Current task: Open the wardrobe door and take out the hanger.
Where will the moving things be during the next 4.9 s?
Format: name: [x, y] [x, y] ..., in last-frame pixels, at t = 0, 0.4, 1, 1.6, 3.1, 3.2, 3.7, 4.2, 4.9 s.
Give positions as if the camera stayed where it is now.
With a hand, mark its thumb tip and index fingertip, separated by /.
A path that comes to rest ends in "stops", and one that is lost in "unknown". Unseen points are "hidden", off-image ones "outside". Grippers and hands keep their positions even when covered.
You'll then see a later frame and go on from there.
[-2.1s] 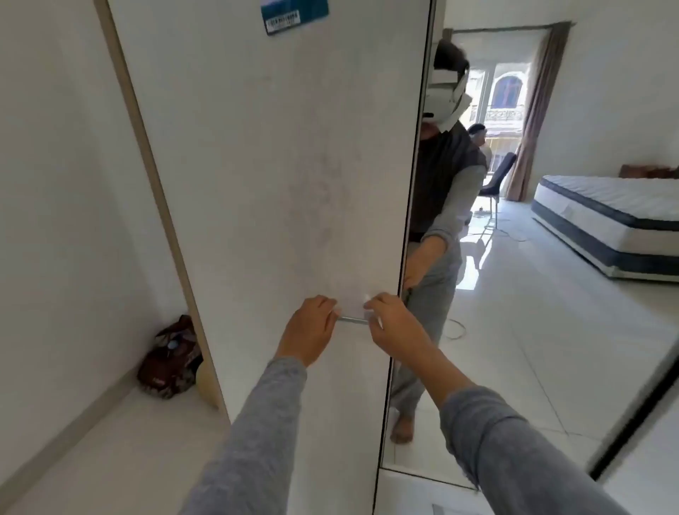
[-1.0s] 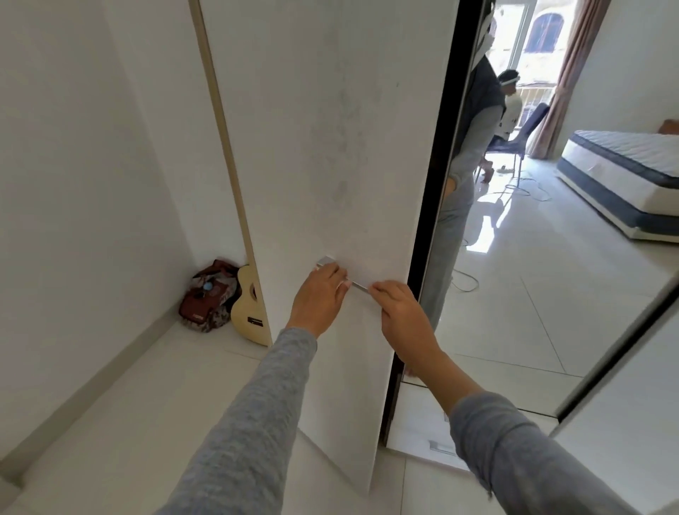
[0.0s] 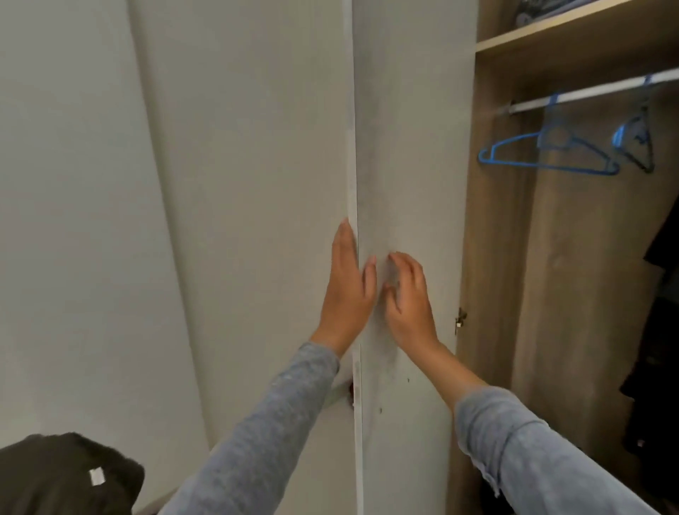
white wardrobe door: [408, 244] [409, 206] [409, 211] [436, 210] [444, 295] stops
left hand: [372, 255]/[346, 221] [331, 239]/[305, 207] [334, 240]/[308, 215] [457, 258]/[440, 231] outside outside unknown
right hand: [388, 281]/[391, 254] [363, 249]/[361, 225] [365, 253]/[365, 224] [502, 255]/[495, 226] outside outside unknown

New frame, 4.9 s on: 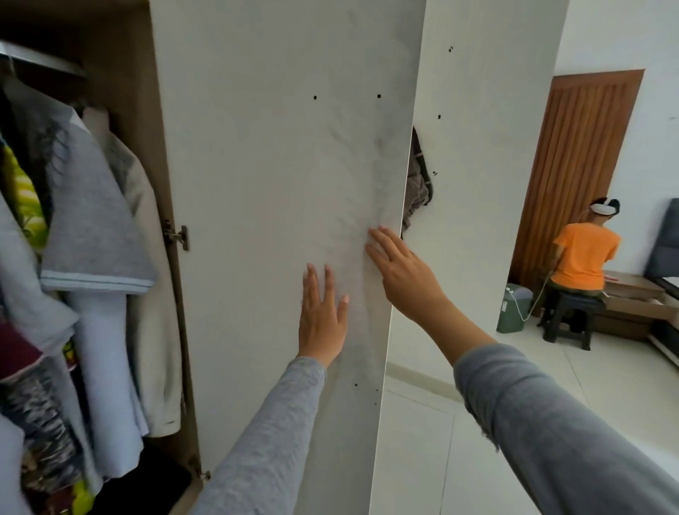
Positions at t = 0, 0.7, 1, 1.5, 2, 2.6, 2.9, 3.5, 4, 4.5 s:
mirrored wardrobe door: [286, 255] [299, 229] [311, 200] [311, 200] hidden hidden hidden hidden hidden hidden
left hand: [344, 294]/[324, 263] [281, 280]/[268, 247] [157, 263]/[147, 246] outside unknown
right hand: [393, 265]/[377, 253] [318, 265]/[305, 251] [204, 237]/[190, 215] outside unknown

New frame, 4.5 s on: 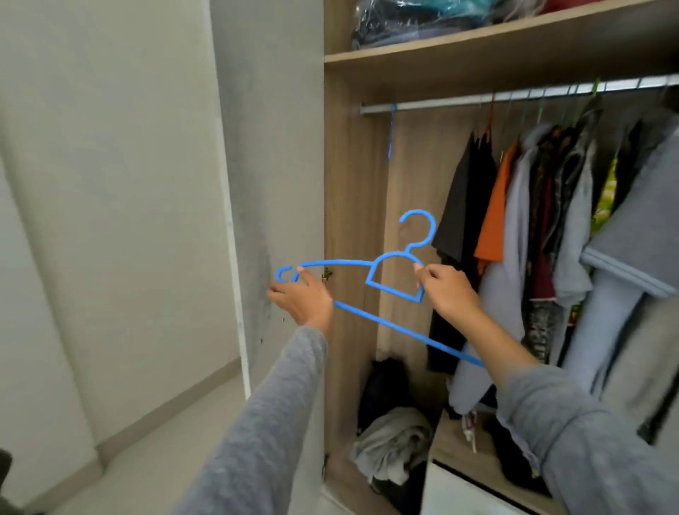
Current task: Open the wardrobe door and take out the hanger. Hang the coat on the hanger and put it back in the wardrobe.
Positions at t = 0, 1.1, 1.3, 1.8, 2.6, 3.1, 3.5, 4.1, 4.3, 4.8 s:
blue plastic hanger: [395, 287] outside outside outside outside outside outside outside outside outside
left hand: [299, 268]/[280, 284] outside outside outside outside outside outside outside outside outside
right hand: [417, 264]/[421, 293] outside outside outside outside outside outside outside outside outside

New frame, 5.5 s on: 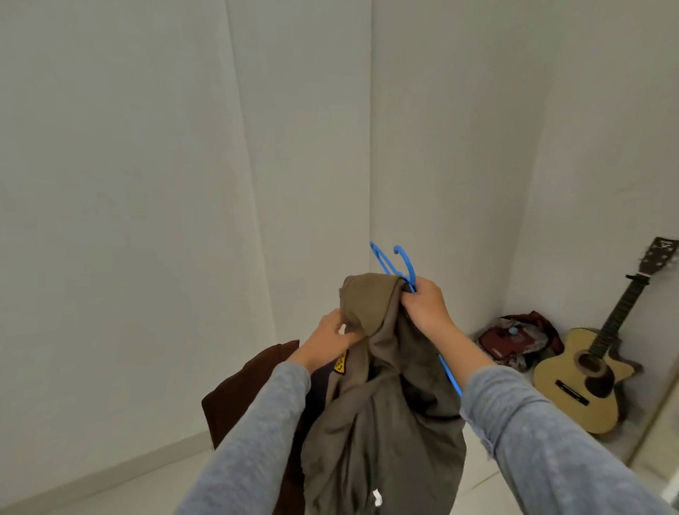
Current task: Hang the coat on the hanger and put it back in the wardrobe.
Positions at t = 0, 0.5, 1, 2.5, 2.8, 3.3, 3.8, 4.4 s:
blue plastic hanger: [408, 285] [422, 288] [431, 297] [350, 418] [330, 395] [352, 418] [353, 407] [321, 436]
olive-brown jacket with patches: [382, 404] [383, 392] [372, 412] [307, 485] [286, 485] [299, 487] [324, 497] [317, 514]
left hand: [373, 330]/[368, 317] [322, 244]/[324, 243] [304, 312]/[302, 286] [273, 278]/[282, 288] [272, 248]/[273, 270] [304, 385]/[293, 392] [280, 346]/[299, 349] [271, 364]/[285, 361]
right hand: [402, 294]/[394, 294] [404, 312]/[406, 304] [412, 274]/[411, 282] [351, 385]/[366, 405] [331, 357]/[337, 381] [350, 355]/[352, 372] [336, 371]/[328, 392] [310, 417]/[313, 418]

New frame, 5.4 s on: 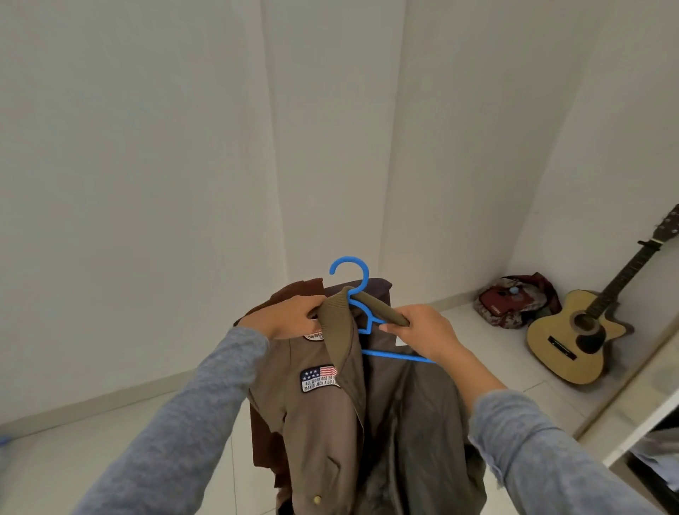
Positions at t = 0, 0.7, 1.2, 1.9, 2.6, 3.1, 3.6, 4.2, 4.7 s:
blue plastic hanger: [359, 319] [399, 315] [517, 345] outside outside outside outside outside outside
olive-brown jacket with patches: [361, 409] [373, 412] [479, 439] outside outside outside outside outside outside
left hand: [325, 322]/[328, 321] [345, 284]/[357, 275] [461, 326]/[471, 307] outside outside outside outside outside outside
right hand: [382, 322]/[397, 334] [451, 343]/[465, 358] [659, 285]/[646, 304] outside outside outside outside outside outside

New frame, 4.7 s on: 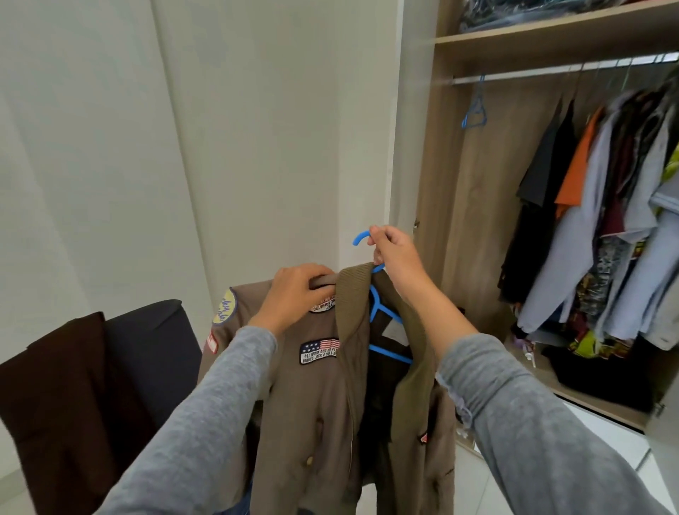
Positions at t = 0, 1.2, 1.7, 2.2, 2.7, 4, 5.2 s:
blue plastic hanger: [377, 308] [394, 320] [384, 333] [423, 333] [426, 296] [390, 277] [443, 272]
olive-brown jacket with patches: [339, 393] [350, 401] [373, 420] [396, 425] [401, 408] [384, 399] [432, 409]
left hand: [336, 287]/[336, 281] [251, 299]/[259, 294] [349, 307]/[349, 315] [396, 321]/[385, 311] [394, 280]/[377, 291] [356, 262]/[344, 280] [369, 302]/[360, 279]
right hand: [373, 227]/[368, 245] [419, 244]/[416, 264] [377, 256]/[381, 277] [420, 250]/[423, 273] [461, 256]/[451, 255] [456, 298]/[448, 294] [506, 276]/[509, 293]

